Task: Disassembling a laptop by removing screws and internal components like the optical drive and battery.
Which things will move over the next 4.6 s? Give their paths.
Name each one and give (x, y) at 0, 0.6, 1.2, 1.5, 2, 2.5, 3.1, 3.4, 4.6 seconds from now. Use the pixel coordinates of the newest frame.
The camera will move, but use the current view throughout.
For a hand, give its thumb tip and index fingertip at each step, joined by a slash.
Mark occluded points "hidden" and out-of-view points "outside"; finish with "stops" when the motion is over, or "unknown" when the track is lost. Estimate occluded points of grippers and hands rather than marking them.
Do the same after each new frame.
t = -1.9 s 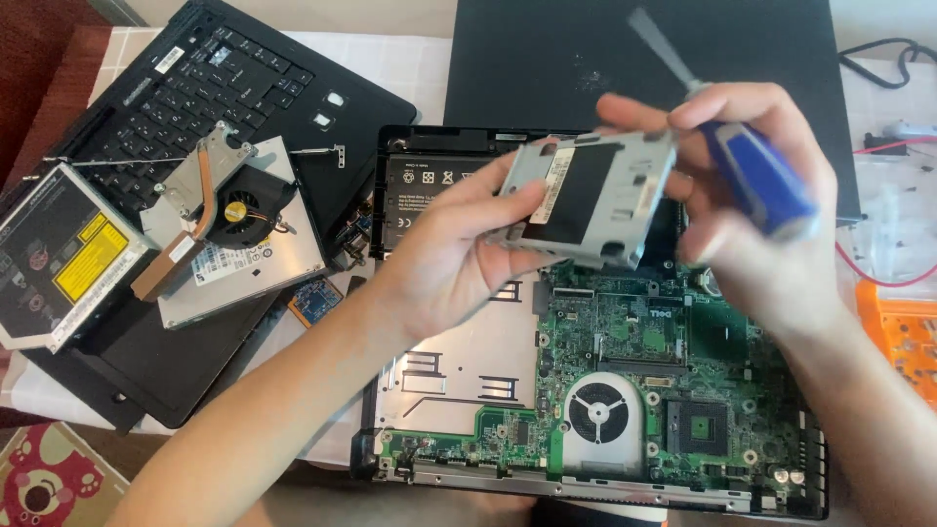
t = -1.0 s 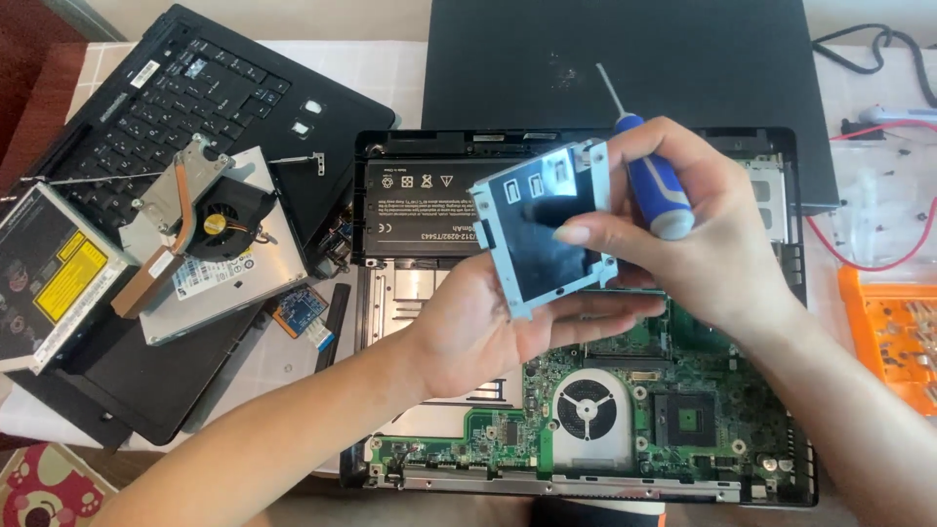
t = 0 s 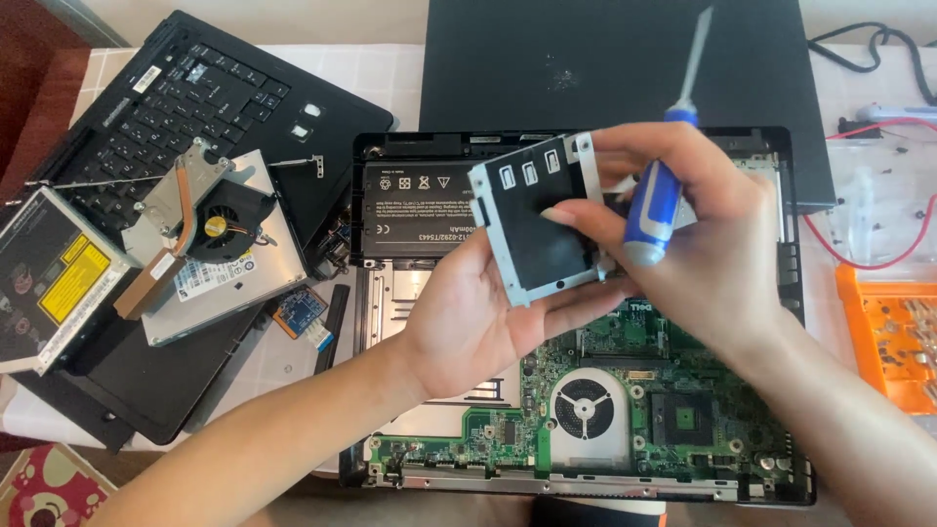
metal hard drive caddy: (539, 218) (627, 159) (668, 124) (642, 174) (719, 131) (718, 135) (713, 141) (713, 141) (570, 239)
blue-handled screwdriver: (663, 179) (701, 144) hidden hidden hidden hidden hidden hidden (669, 179)
tiny black screw: hidden (561, 240) (560, 234) (518, 262) (443, 313) (443, 313) (443, 312) hidden hidden
left hand: (513, 217)/(596, 214) (490, 184)/(602, 210) (489, 184)/(606, 202) (550, 227)/(605, 219) (444, 227)/(471, 211) (452, 247)/(459, 271) (436, 326)/(431, 320) (429, 323)/(432, 334) (429, 313)/(420, 316)
right hand: (562, 219)/(599, 147) (621, 172)/(658, 118) (671, 149)/(671, 97) (664, 153)/(652, 126) (664, 177)/(648, 150) (716, 140)/(706, 95) (709, 142)/(712, 96) (698, 145)/(734, 91) (574, 207)/(630, 172)

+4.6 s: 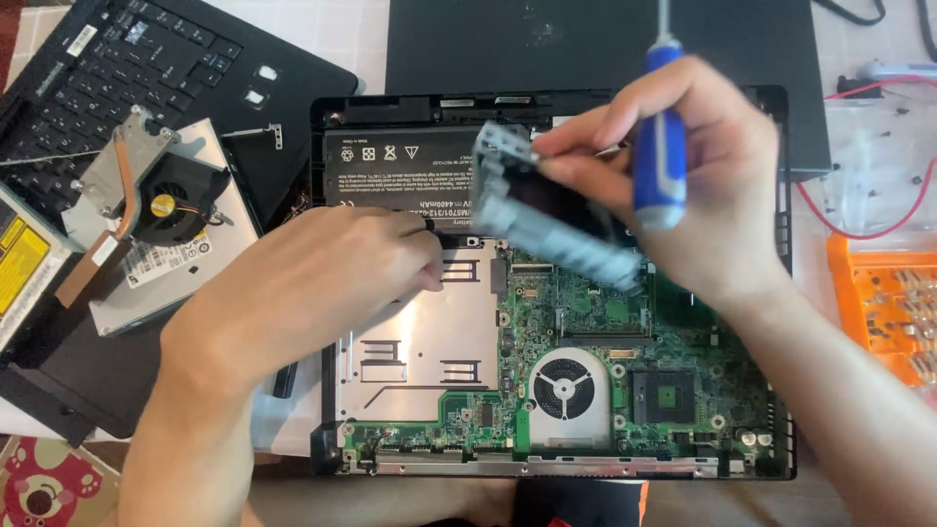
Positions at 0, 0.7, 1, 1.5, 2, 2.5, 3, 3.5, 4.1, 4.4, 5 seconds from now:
metal hard drive caddy: (553, 208) (530, 206) (561, 154) (650, 81) (627, 118) (601, 159) (598, 148) (640, 117) (636, 126) (637, 132) (620, 124)
blue-handled screwdriver: (660, 139) (643, 144) (701, 103) (723, 92) (710, 107) (690, 125) (698, 111) (718, 104) (713, 106) (713, 111) (693, 120)
left hand: (406, 290)/(397, 293) (415, 296)/(414, 290) (446, 266)/(451, 264) (476, 176)/(503, 213) (492, 262)/(494, 266) (495, 257)/(498, 258) (526, 261)/(508, 250) (461, 142)/(477, 154) (517, 239)/(520, 238) (520, 239)/(520, 230) (685, 263)/(708, 290)
right hand: (558, 172)/(617, 132) (555, 176)/(598, 151) (600, 136)/(666, 93) (646, 102)/(688, 76) (621, 122)/(674, 92) (590, 141)/(652, 116) (594, 136)/(656, 114) (623, 119)/(683, 96) (615, 126)/(680, 104) (614, 128)/(681, 102) (622, 129)/(666, 108)

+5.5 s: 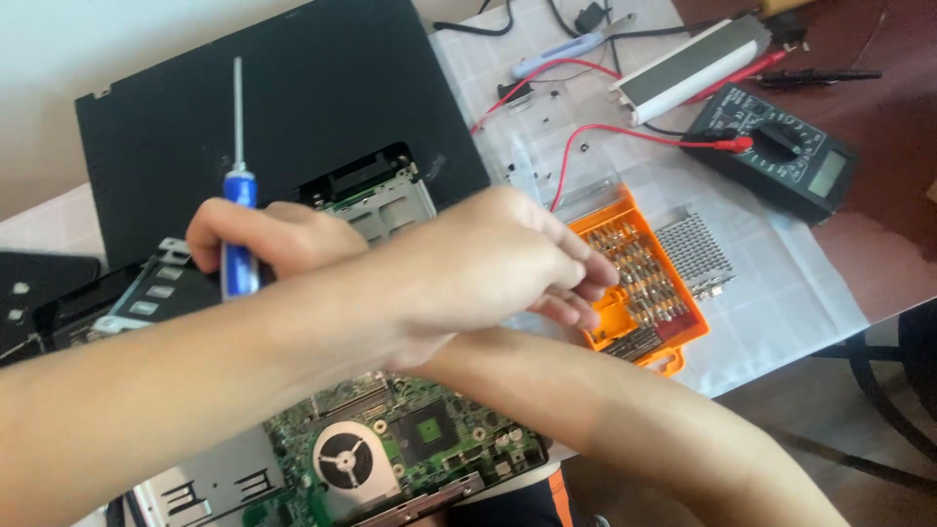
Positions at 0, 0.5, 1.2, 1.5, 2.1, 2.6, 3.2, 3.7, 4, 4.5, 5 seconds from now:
metal hard drive caddy: (158, 290) (190, 271) (134, 309) (100, 313) outside outside outside stops
blue-handled screwdriver: (240, 227) (244, 211) (235, 242) (219, 263) (221, 257) (219, 235) (266, 108) (256, 172) (300, 254) (289, 285) (279, 295)
black laptop battery: (62, 385) (62, 385) (62, 385) (62, 385) (62, 385) (62, 385) (62, 385) (62, 385) (62, 385) (133, 338) (134, 337)
left hand: (565, 275)/(602, 295) (672, 189)/(682, 233) (23, 255)/outside (79, 344)/(63, 267) outside outside (186, 402)/(130, 293) (181, 413)/(146, 303) outside (25, 375)/(40, 368) outside/(50, 347)
right hand: (227, 307)/(203, 272) (232, 307)/(225, 269) (190, 277)/(191, 258) (157, 282)/(163, 268) (190, 278)/(180, 259) (170, 233)/(179, 216) (224, 91)/(244, 36) (220, 153)/(264, 135) (265, 242)/(261, 224) (249, 298)/(249, 251) (244, 329)/(238, 261)

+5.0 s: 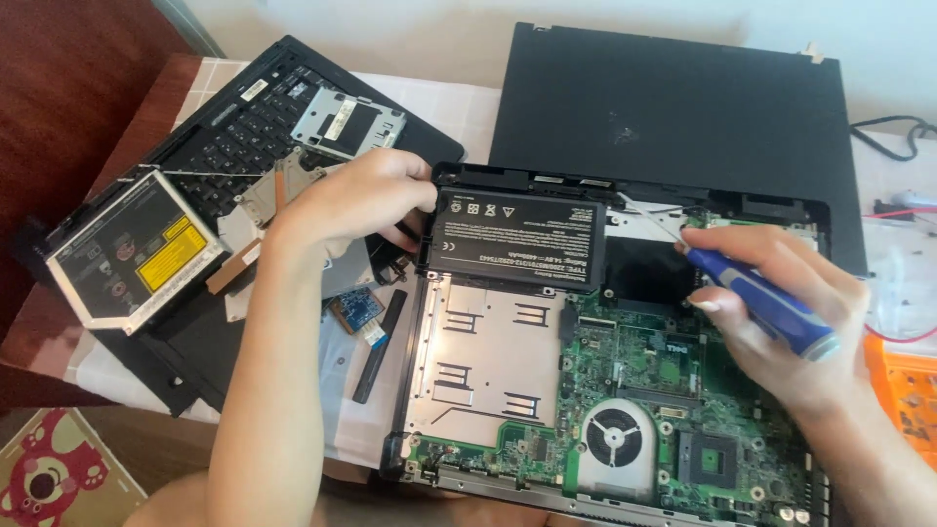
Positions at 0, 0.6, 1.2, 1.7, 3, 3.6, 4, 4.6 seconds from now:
blue-handled screwdriver: (744, 287) (727, 295) (713, 297) (706, 293) (700, 292) (710, 294) (742, 300) (875, 289)
black laptop battery: (515, 239) (517, 240) (482, 240) (479, 239) (545, 181) (240, 12) (245, 118) (257, 117)
left hand: (428, 201)/(444, 208) (425, 203)/(419, 212) (436, 209)/(420, 166) (398, 296)/(448, 173) (544, 277)/(576, 138) (279, 41)/outside (282, 148)/(264, 43) (281, 53)/outside
right hand: (676, 294)/(698, 237) (661, 307)/(689, 238) (650, 310)/(670, 244) (659, 305)/(666, 237) (657, 307)/(664, 245) (655, 315)/(667, 246) (670, 310)/(690, 246) (843, 251)/(798, 248)

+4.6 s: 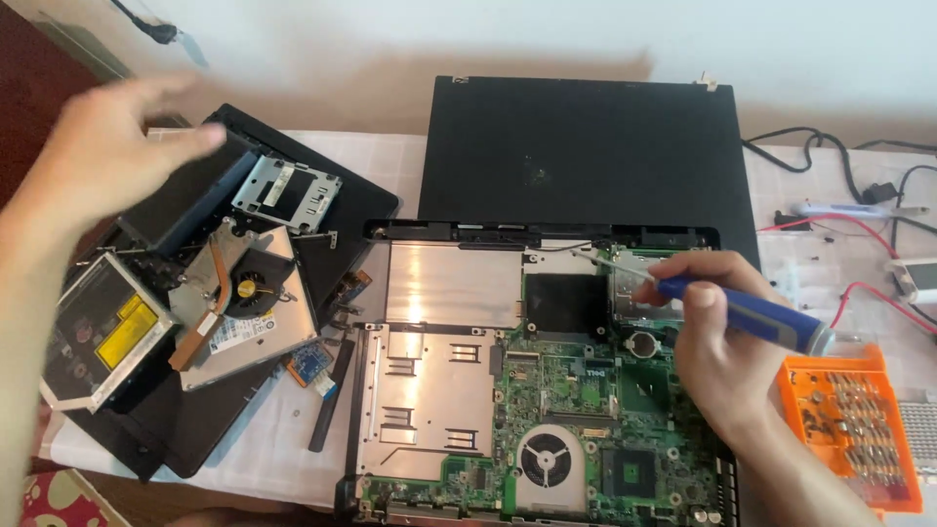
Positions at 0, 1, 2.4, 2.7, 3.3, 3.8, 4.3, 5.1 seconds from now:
metal hard drive caddy: (286, 193) (286, 193) (286, 193) (286, 193) (310, 212) (345, 119) (648, 181) (648, 165)
blue-handled screwdriver: (725, 305) (631, 321) (611, 320) (613, 319) (616, 327) (631, 324) (678, 309) (669, 291)
black laptop battery: (190, 193) (227, 167) (512, 131) (480, 141) stops
left hand: (206, 136)/(178, 77) (259, 199)/(217, 132) (498, 171)/(552, 80) (474, 152)/(484, 82) (322, 266)/(331, 171) (341, 122)/(358, 112) (680, 149)/(696, 118) (275, 330)/(214, 240)
right hand: (694, 274)/(667, 271) (589, 309)/(591, 266) (573, 318)/(595, 281) (579, 319)/(594, 274) (581, 321)/(598, 282) (586, 314)/(611, 276) (643, 291)/(673, 256) (638, 277)/(656, 246)

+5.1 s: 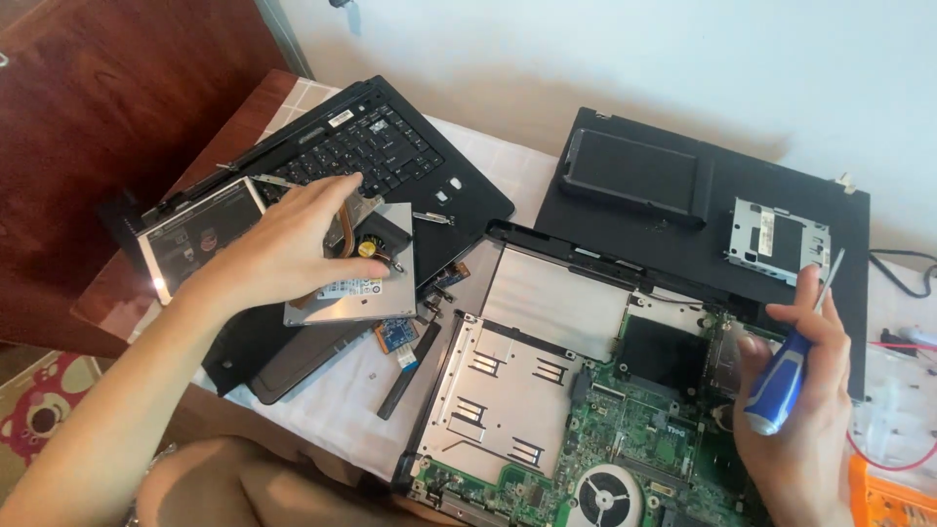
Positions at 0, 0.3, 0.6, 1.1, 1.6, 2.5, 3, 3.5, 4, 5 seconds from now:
blue-handled screwdriver: (783, 369) (782, 368) (777, 373) (770, 375) (772, 369) (776, 385) (848, 426) (820, 401) (538, 318) (808, 195)
cooling fan with copper heatsink: (359, 239) (367, 236) (366, 233) (671, 176) (661, 178) stops
silver optical drive: (351, 281) (351, 281) (351, 281) (351, 281) (351, 281) (591, 234) (825, 264) (788, 254) stops
black optical drive with yellow label: (198, 237) (198, 237) (198, 237) (198, 237) (198, 237) (198, 237) (198, 237) (198, 237) (225, 247) (430, 248)
thin metal hinge bracket: (293, 186) (293, 186) (293, 186) (293, 186) (293, 186) (293, 186) (293, 186) (293, 186) (293, 186) (551, 146)
left hand: (381, 277)/(352, 178) (392, 284)/(370, 168) (385, 278)/(379, 168) (675, 213)/(704, 113) (394, 269)/(433, 147) (517, 336)/(614, 158) (793, 324)/(846, 237) (399, 208)/(387, 126) (268, 295)/(179, 213) (429, 351)/(403, 166)
right hand: (749, 345)/(785, 321) (751, 347)/(783, 320) (745, 349)/(776, 316) (732, 347)/(767, 324) (734, 346)/(772, 316) (738, 356)/(777, 332) (806, 378)/(869, 359) (779, 353)/(820, 334) (499, 303)/(485, 237) (713, 183)/(781, 192)

